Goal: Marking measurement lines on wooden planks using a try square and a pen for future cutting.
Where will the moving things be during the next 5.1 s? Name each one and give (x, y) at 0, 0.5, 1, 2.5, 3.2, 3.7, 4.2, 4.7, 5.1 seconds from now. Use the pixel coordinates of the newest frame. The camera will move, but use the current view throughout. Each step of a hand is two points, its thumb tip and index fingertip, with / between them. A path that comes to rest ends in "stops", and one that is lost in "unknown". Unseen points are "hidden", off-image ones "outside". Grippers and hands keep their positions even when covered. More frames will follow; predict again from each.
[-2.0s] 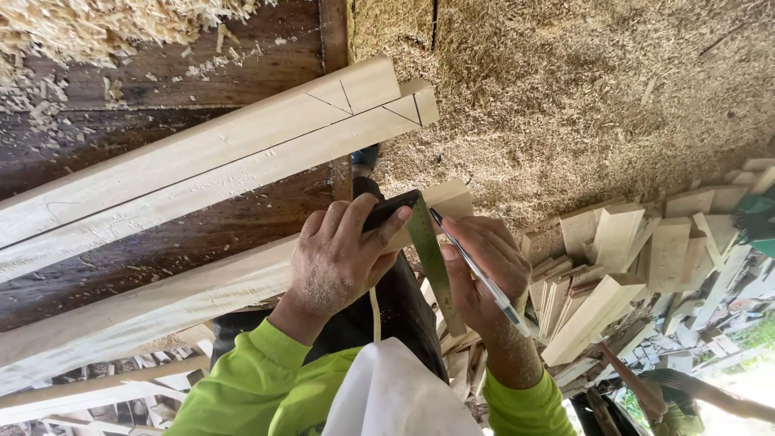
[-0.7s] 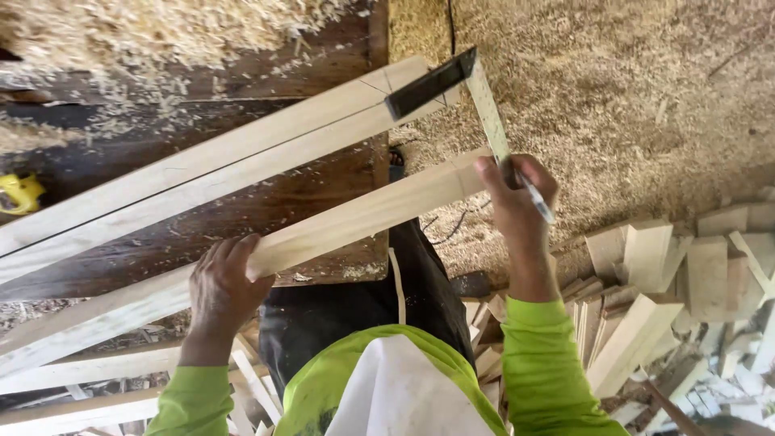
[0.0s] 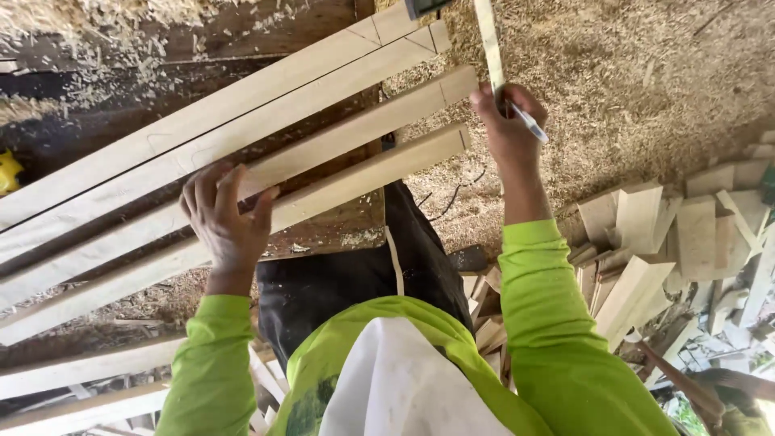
try square with black handle: (486, 24) (529, 117) (515, 149) (540, 128) (430, 58) (158, 335) (218, 315) (169, 265) (159, 273)
clear ballpoint pen: (527, 121) (542, 206) (528, 231) (544, 214) (499, 164) (231, 315) (238, 256) (279, 259) (284, 265)
long pale wooden plank: (230, 191) (240, 180) (240, 180) (240, 180) (240, 180) (240, 180) (271, 177) (249, 181) (250, 194)
long pale wooden plank: (236, 233) (260, 230) (264, 232) (267, 237) (190, 291) (128, 370) stops
left hand: (272, 187)/(244, 172) (331, 219)/(310, 194) (326, 221)/(311, 195) (306, 237)/(285, 207) (235, 280)/(174, 276) (142, 371)/(140, 351) (208, 328)/(216, 328) (171, 287)/(188, 281) (164, 293)/(183, 280)
right hand: (479, 93)/(485, 98) (528, 169)/(508, 184) (516, 198)/(501, 211) (531, 176)/(514, 189) (460, 123)/(461, 152) (196, 326)/(222, 305) (196, 253)/(216, 222) (284, 277)/(233, 229) (282, 284)/(245, 239)

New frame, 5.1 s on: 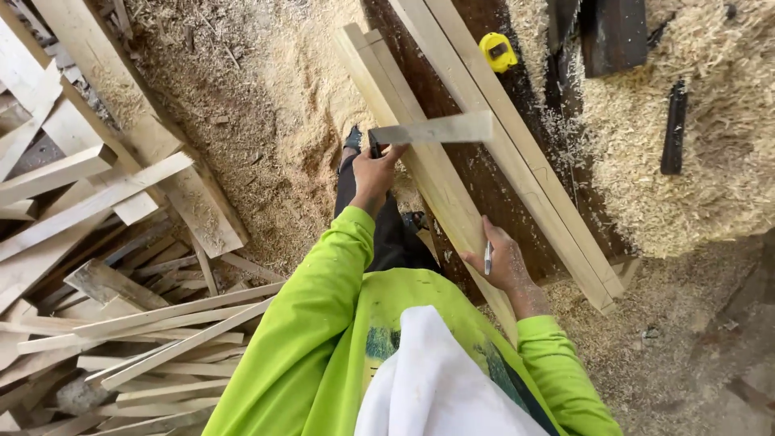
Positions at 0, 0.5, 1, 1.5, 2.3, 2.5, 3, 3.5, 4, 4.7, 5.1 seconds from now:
try square with black handle: (419, 132) (457, 107) (293, 161) (354, 107) (356, 100) (355, 101) (356, 104) (353, 115) (353, 109) (340, 176) (333, 159)
clear ballpoint pen: (488, 257) (497, 254) (522, 225) (471, 137) (470, 145) (471, 148) (472, 148) (448, 57) (492, 22) (549, 247) (553, 189)
long pale wooden plank: (443, 170) (434, 169) (454, 169) (440, 184) (441, 186) (443, 185) (446, 185) (453, 183) (448, 176) (459, 174) (459, 174)
long pale wooden plank: (426, 176) (437, 156) (502, 166) (454, 139) (438, 103) (436, 105) (434, 113) (434, 118) (428, 121) (492, 160) (526, 155)
left hand: (405, 141)/(398, 145) (400, 128)/(397, 137) (363, 138)/(378, 158) (420, 79)/(440, 101) (440, 128)/(441, 104) (439, 124)/(440, 103) (436, 126)/(438, 106) (436, 139)/(440, 111) (438, 125)/(439, 108) (418, 197)/(407, 191) (395, 168)/(387, 175)
right hand: (461, 254)/(487, 215) (479, 240)/(491, 223) (534, 214)/(512, 219) (437, 145)/(433, 135) (440, 143)/(441, 135) (441, 146)/(441, 138) (442, 146)/(442, 138) (414, 48)/(412, 61) outside/(454, 12) (523, 239)/(549, 225) (519, 185)/(554, 162)

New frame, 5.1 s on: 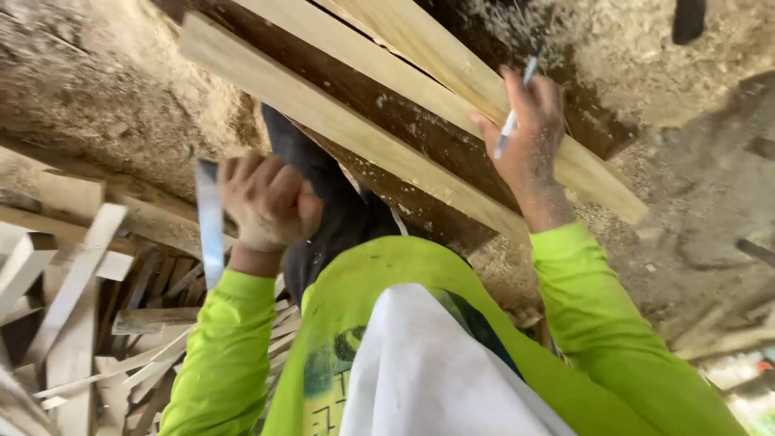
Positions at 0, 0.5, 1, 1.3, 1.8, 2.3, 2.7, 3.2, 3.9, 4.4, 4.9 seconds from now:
try square with black handle: (209, 216) (242, 125) (241, 147) (253, 148) (246, 153) (247, 153) (244, 154) (247, 156) (248, 154) (275, 186) (195, 208)
clear ballpoint pen: (516, 107) (405, 176) (421, 184) (425, 189) (426, 183) (428, 185) (404, 116) (307, 77) (436, 141) (484, 202) (477, 186)
long pale wooden plank: (381, 145) (409, 169) (423, 178) (411, 175) (398, 171) (397, 171) (382, 169) (382, 177) (391, 178) (442, 191) (445, 174)
left hand: (298, 179)/(292, 195) (372, 121)/(357, 109) (367, 124)/(348, 120) (364, 145)/(347, 110) (352, 142)/(344, 110) (353, 140)/(346, 110) (354, 141)/(346, 112) (348, 146)/(340, 109) (357, 133)/(349, 107) (359, 150)/(336, 161) (218, 168)/(228, 190)
right hand: (471, 114)/(507, 69) (377, 180)/(383, 158) (398, 194)/(404, 178) (400, 193)/(407, 175) (395, 194)/(407, 173) (396, 197)/(408, 172) (389, 107)/(373, 88) (270, 73)/(268, 70) (406, 137)/(404, 124) (451, 212)/(473, 183) (453, 199)/(469, 172)

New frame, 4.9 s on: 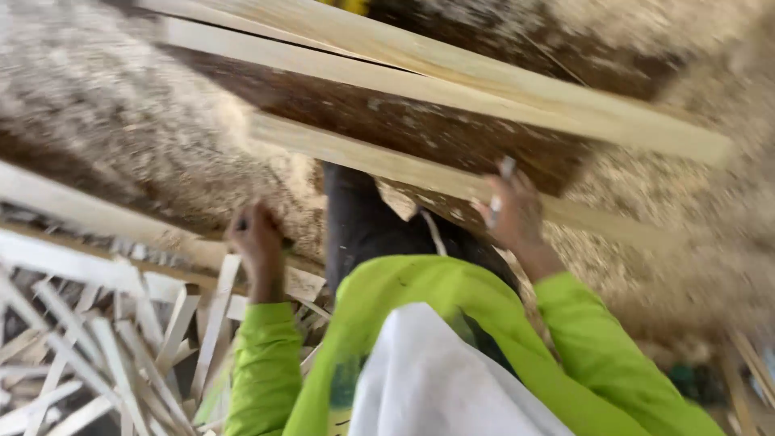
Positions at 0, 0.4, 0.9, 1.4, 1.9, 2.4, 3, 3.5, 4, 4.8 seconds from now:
try square with black handle: (245, 230) (293, 269) (294, 327) (532, 267) (528, 220) (633, 232) (650, 253) (622, 247) (640, 257) (653, 277)
clear ballpoint pen: (500, 191) (496, 170) (507, 194) (592, 266) (574, 265) (616, 309) (644, 326) (622, 319) (627, 325) (628, 341)
long pale wooden plank: (466, 185) (463, 169) (497, 182) (497, 182) (497, 182) (508, 189) (449, 173) (449, 165) stops
long pale wooden plank: (484, 79) (484, 79) (484, 79) (484, 79) (484, 79) (484, 79) (484, 79) (484, 79) (465, 51) (522, 156)
left hand: (261, 200)/(267, 215) (305, 250)/(314, 269) (341, 241)/(346, 253) (482, 208)/(527, 216) (490, 160)/(532, 165) (571, 212)/(538, 195) (472, 198)/(492, 176) (473, 187)/(485, 163) (491, 84)/(509, 40) (522, 175)/(546, 138)
right hand: (479, 208)/(488, 179) (465, 186)/(482, 167) (483, 195)/(490, 186) (576, 249)/(566, 240) (548, 251)/(563, 241) (621, 284)/(603, 291) (652, 305)/(631, 316) (618, 293)/(610, 306) (628, 303)/(611, 314) (629, 314)/(615, 324)

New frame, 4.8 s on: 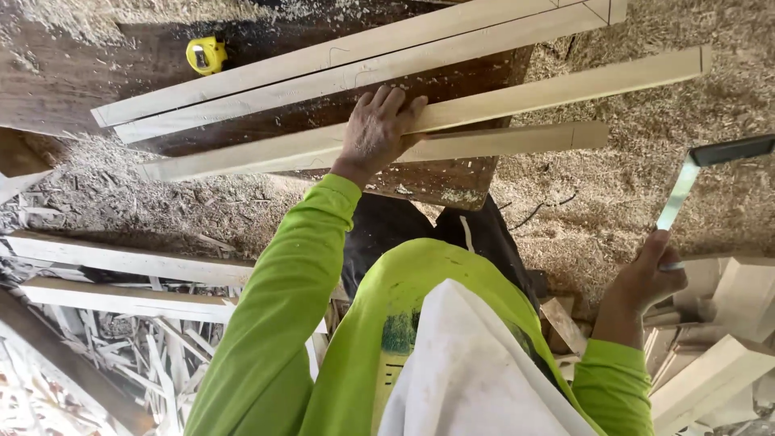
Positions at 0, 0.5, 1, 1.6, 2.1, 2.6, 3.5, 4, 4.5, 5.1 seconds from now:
try square with black handle: (688, 173) (685, 178) (676, 162) (680, 157) (641, 160) (714, 116) (580, 142) (593, 143) stops
clear ballpoint pen: (673, 265) (669, 268) (664, 254) (671, 254) (663, 249) (735, 180) (648, 204) (637, 180) (629, 176) (639, 173)
long pale wooden plank: (369, 153) (369, 153) (369, 153) (369, 153) (359, 160) (364, 185) stops
long pale wooden plank: (424, 119) (414, 122) (405, 120) (404, 112) (404, 112) (409, 106) (438, 132) (463, 131) (471, 133) (472, 132)
left hand: (425, 139)/(422, 96) (398, 131)/(404, 108) (326, 139)/(309, 120) (356, 131)/(343, 125) (425, 171)/(416, 153) (506, 109)/(509, 77) (566, 165)/(578, 101) (571, 141)/(598, 126) (566, 144)/(590, 124) (566, 143)/(590, 124)
right hand: (665, 231)/(654, 248) (660, 235)/(647, 251) (655, 221)/(647, 242) (663, 221)/(645, 232) (654, 213)/(643, 239) (718, 159)/(699, 184) (626, 175)/(636, 199) (617, 163)/(634, 167) (611, 156)/(619, 152) (625, 150)/(629, 150)

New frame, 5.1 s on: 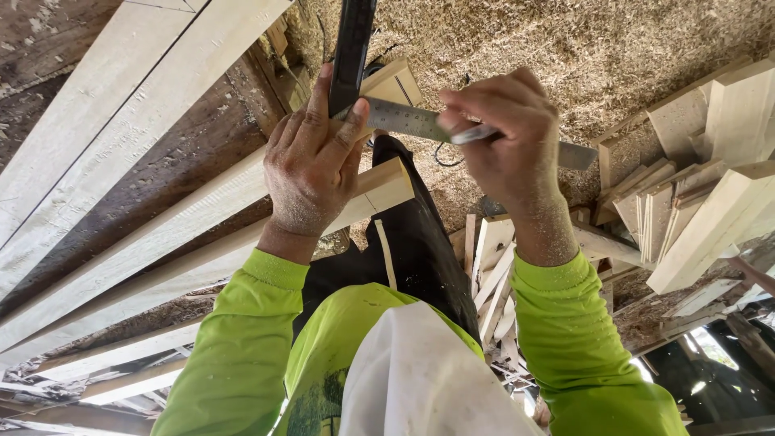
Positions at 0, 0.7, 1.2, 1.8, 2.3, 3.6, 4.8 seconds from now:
try square with black handle: (397, 117) (403, 118) (394, 117) (390, 117) (386, 118) (534, 67) (383, 180)
clear ballpoint pen: (472, 133) (508, 102) (477, 111) (469, 108) (458, 111) (630, 181) (475, 205)
long pale wooden plank: (206, 266) (206, 266) (206, 266) (206, 266) (206, 266) (206, 266) (207, 234)
long pale wooden plank: (212, 203) (215, 200) (211, 199) (210, 199) (209, 199) (185, 196) (144, 192)
left hand: (366, 130)/(371, 99) (370, 129)/(374, 99) (365, 130)/(373, 98) (368, 129)/(373, 97) (369, 130)/(373, 98) (293, 130)/(270, 94) (351, 187)/(361, 165)
right hand: (438, 111)/(448, 103) (486, 79)/(465, 70) (422, 94)/(415, 94) (419, 98)/(406, 89) (408, 97)/(404, 99) (587, 126)/(577, 134) (427, 193)/(436, 184)

